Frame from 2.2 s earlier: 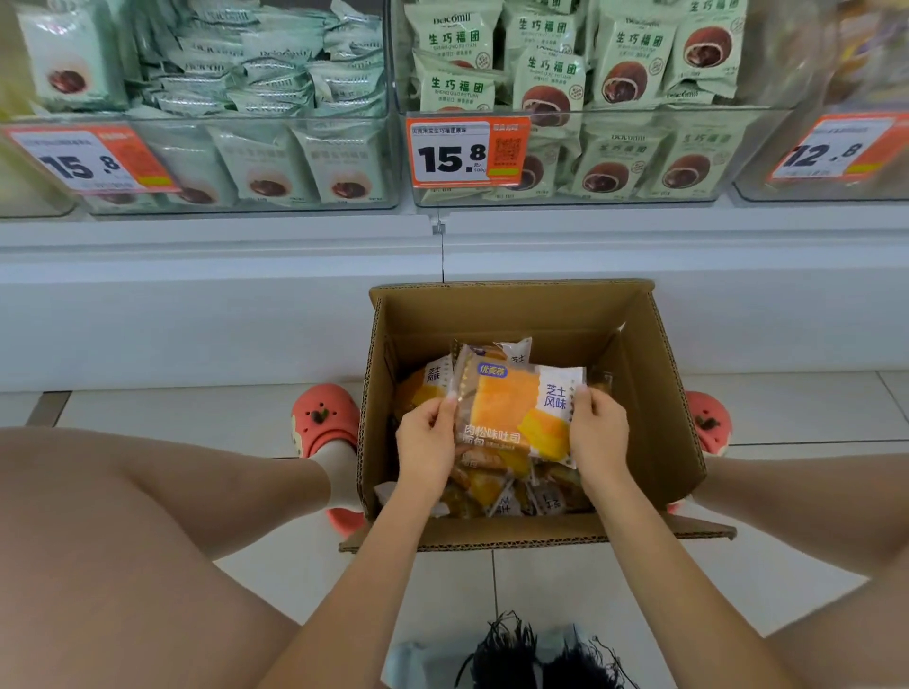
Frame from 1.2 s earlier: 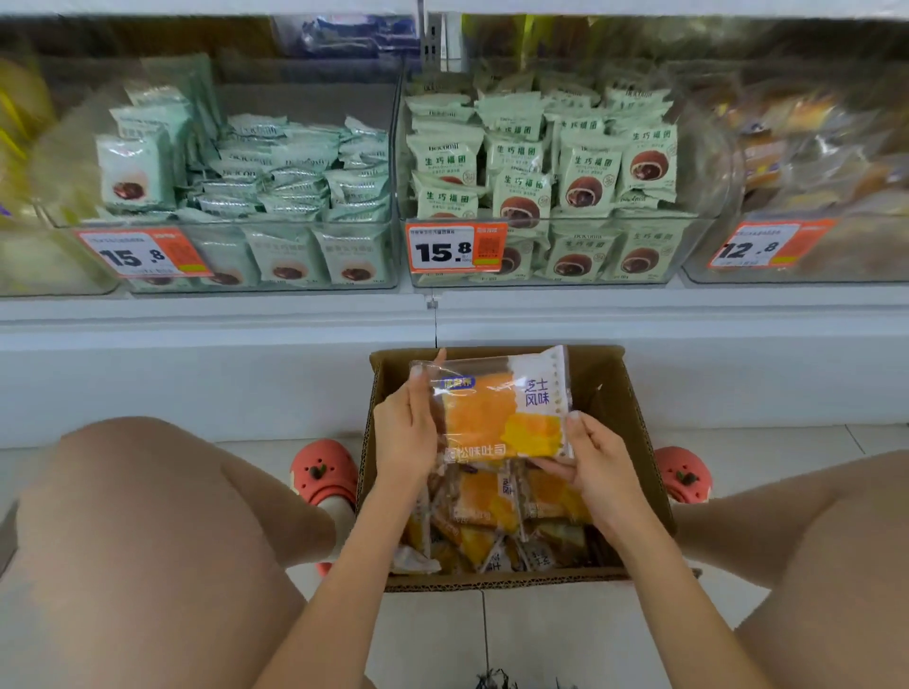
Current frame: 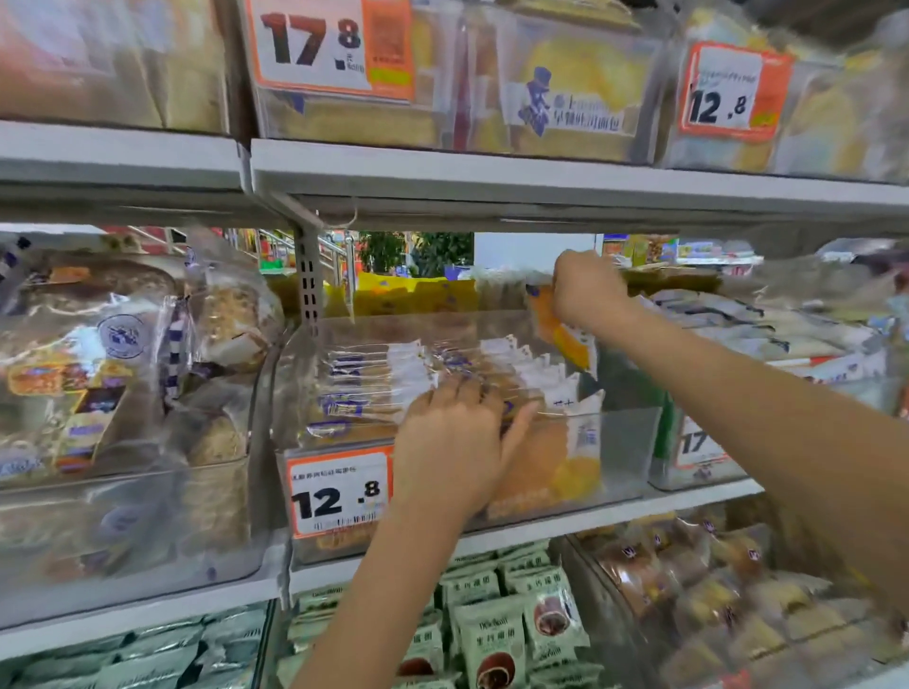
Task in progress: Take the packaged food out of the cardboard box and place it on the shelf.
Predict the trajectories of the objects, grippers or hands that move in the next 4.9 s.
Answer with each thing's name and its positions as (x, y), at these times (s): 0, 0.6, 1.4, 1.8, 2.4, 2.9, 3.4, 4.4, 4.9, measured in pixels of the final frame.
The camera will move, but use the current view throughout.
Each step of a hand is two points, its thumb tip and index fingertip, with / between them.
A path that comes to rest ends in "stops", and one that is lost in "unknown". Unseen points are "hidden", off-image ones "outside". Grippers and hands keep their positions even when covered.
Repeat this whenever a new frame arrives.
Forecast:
orange cheese toast packet: outside outside outside outside outside outside outside outside (662, 388)
left hand: (527, 399)/(481, 417) (524, 402)/(477, 419) outside outside outside outside outside outside (472, 414)/(458, 429)
right hand: (568, 292)/(565, 290) (517, 306)/(531, 338) outside outside outside outside outside outside (681, 367)/(679, 347)

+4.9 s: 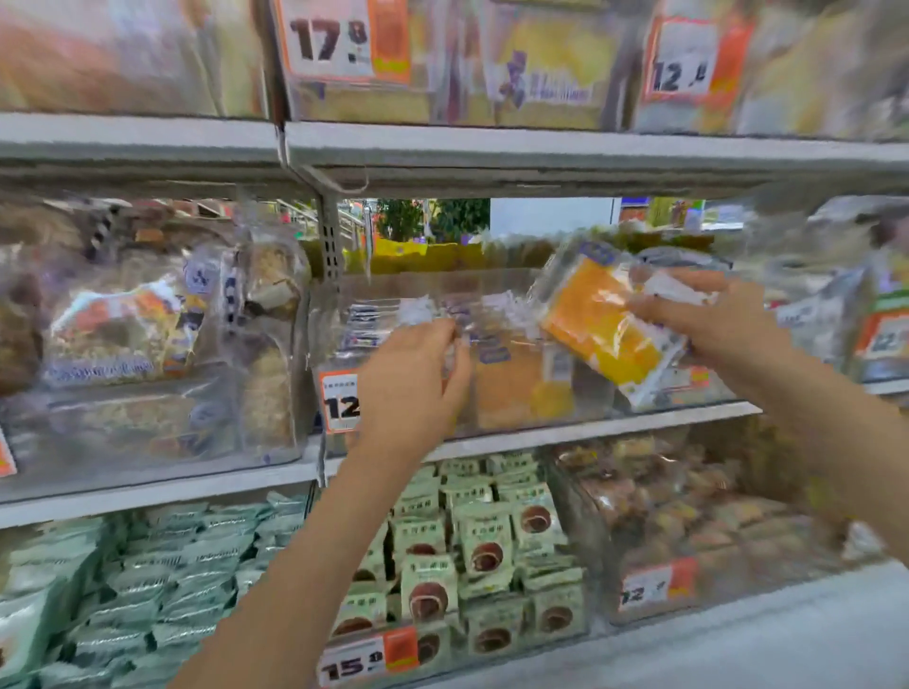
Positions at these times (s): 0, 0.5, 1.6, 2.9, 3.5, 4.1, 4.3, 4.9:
orange cheese toast packet: (614, 318) (534, 276) (532, 294) hidden hidden hidden hidden hidden
left hand: (458, 334)/(450, 350) (492, 348)/(464, 335) (495, 344)/(468, 338) (492, 351)/(467, 339) (489, 367)/(479, 332) outside outside outside
right hand: (620, 296)/(626, 283) (536, 261)/(544, 268) (517, 251)/(531, 266) (498, 243)/(505, 290) (555, 220)/(519, 243) outside outside outside

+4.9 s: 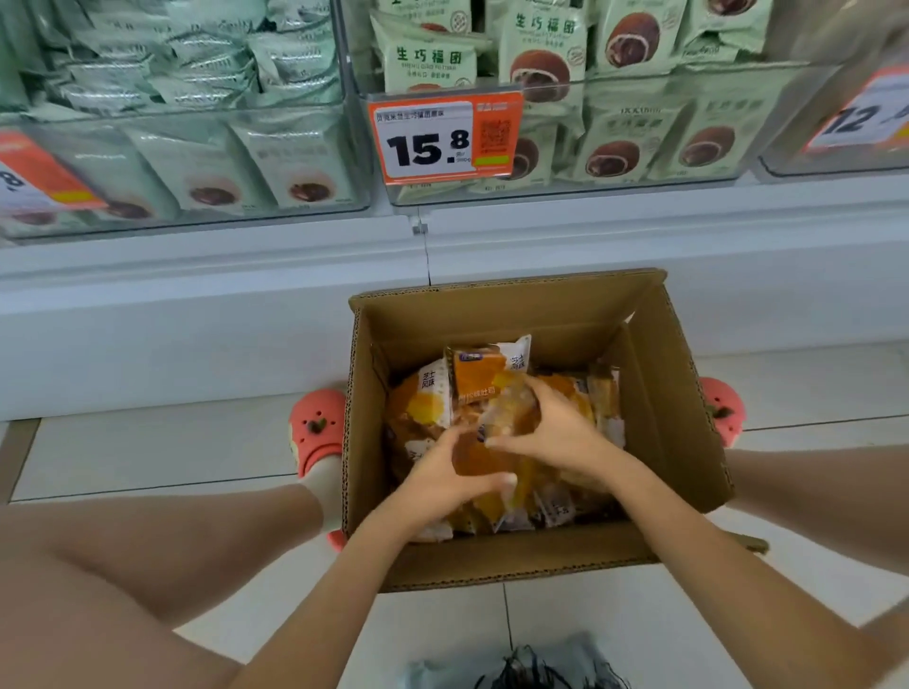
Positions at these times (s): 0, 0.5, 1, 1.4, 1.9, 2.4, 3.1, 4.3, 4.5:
orange cheese toast packet: (508, 415) (497, 433) (482, 406) (475, 386) (599, 240) hidden hidden hidden hidden
left hand: (518, 472)/(486, 420) (508, 445)/(506, 426) (496, 414)/(490, 395) (484, 397)/(480, 380) (630, 254)/(592, 228) unknown
right hand: (483, 438)/(515, 371) (533, 400)/(526, 426) (560, 399)/(539, 443) (552, 401)/(529, 406) (627, 267)/(623, 219) unknown

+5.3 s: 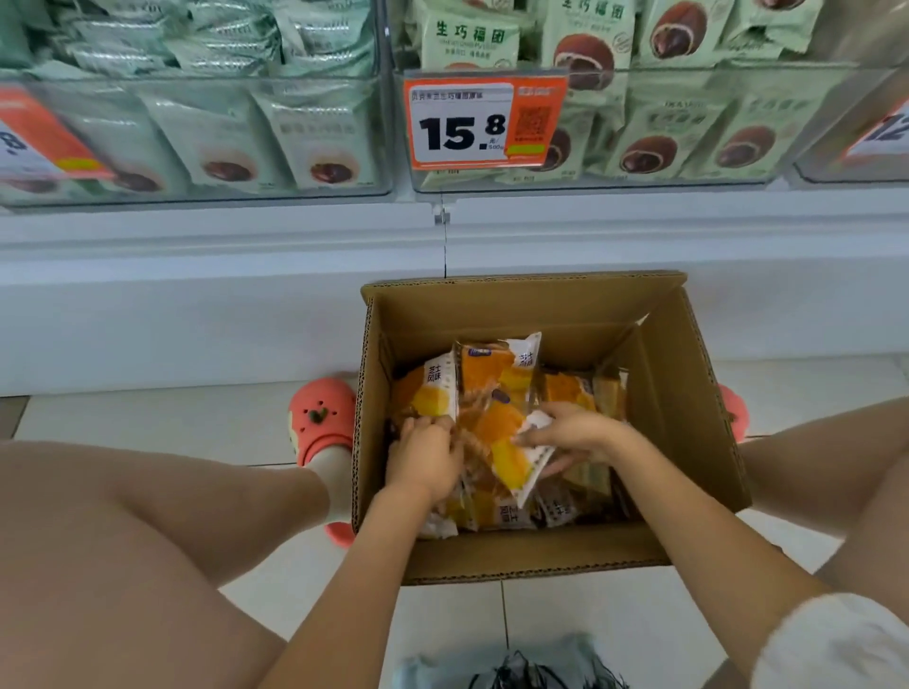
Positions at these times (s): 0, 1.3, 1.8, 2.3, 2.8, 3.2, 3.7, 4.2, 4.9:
orange cheese toast packet: (568, 391) (568, 391) (568, 391) (568, 391) (568, 391) (568, 391) (568, 391) (566, 393) (481, 459)

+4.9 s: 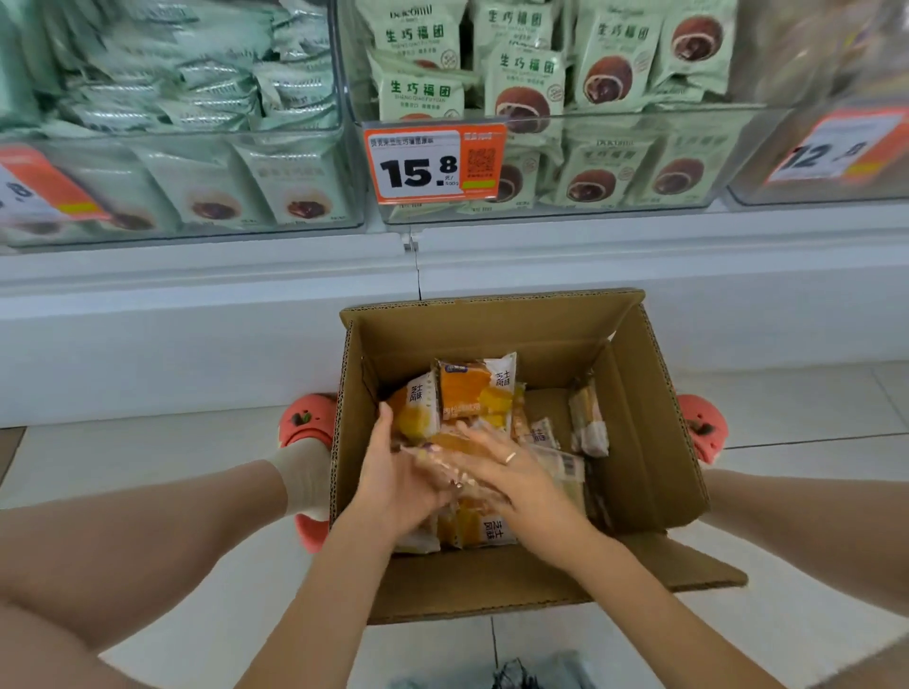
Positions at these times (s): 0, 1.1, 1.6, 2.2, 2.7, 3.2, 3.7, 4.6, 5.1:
orange cheese toast packet: (454, 470) (472, 422) (438, 391) (453, 358) (491, 313) outside outside outside outside
left hand: (400, 403)/(461, 427) (376, 383)/(406, 409) (419, 350)/(405, 370) (395, 336)/(424, 360) (359, 238)/(425, 286) outside outside outside outside
right hand: (477, 483)/(432, 444) (552, 416)/(541, 429) (462, 405)/(453, 288) (501, 387)/(493, 351) (523, 290)/(515, 275) unknown

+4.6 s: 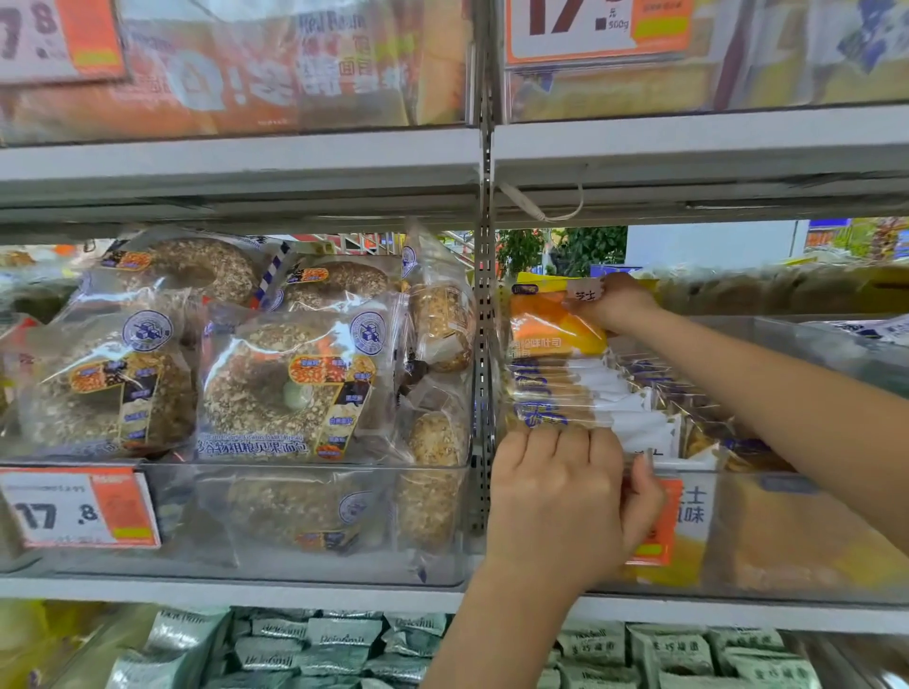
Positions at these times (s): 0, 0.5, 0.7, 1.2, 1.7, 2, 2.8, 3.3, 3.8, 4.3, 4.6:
orange cheese toast packet: outside outside outside outside outside outside outside hidden outside (822, 416) (664, 339)
left hand: (633, 441)/(590, 464) (620, 433)/(585, 461) (617, 444)/(587, 459) outside outside outside outside outside (643, 518)/(613, 473) (596, 439)/(565, 441) (599, 439)/(568, 442)
right hand: (555, 297)/(592, 294) (574, 291)/(617, 293) (622, 292)/(646, 309) outside outside outside outside outside outside (850, 390)/(838, 369) (687, 319)/(690, 301)

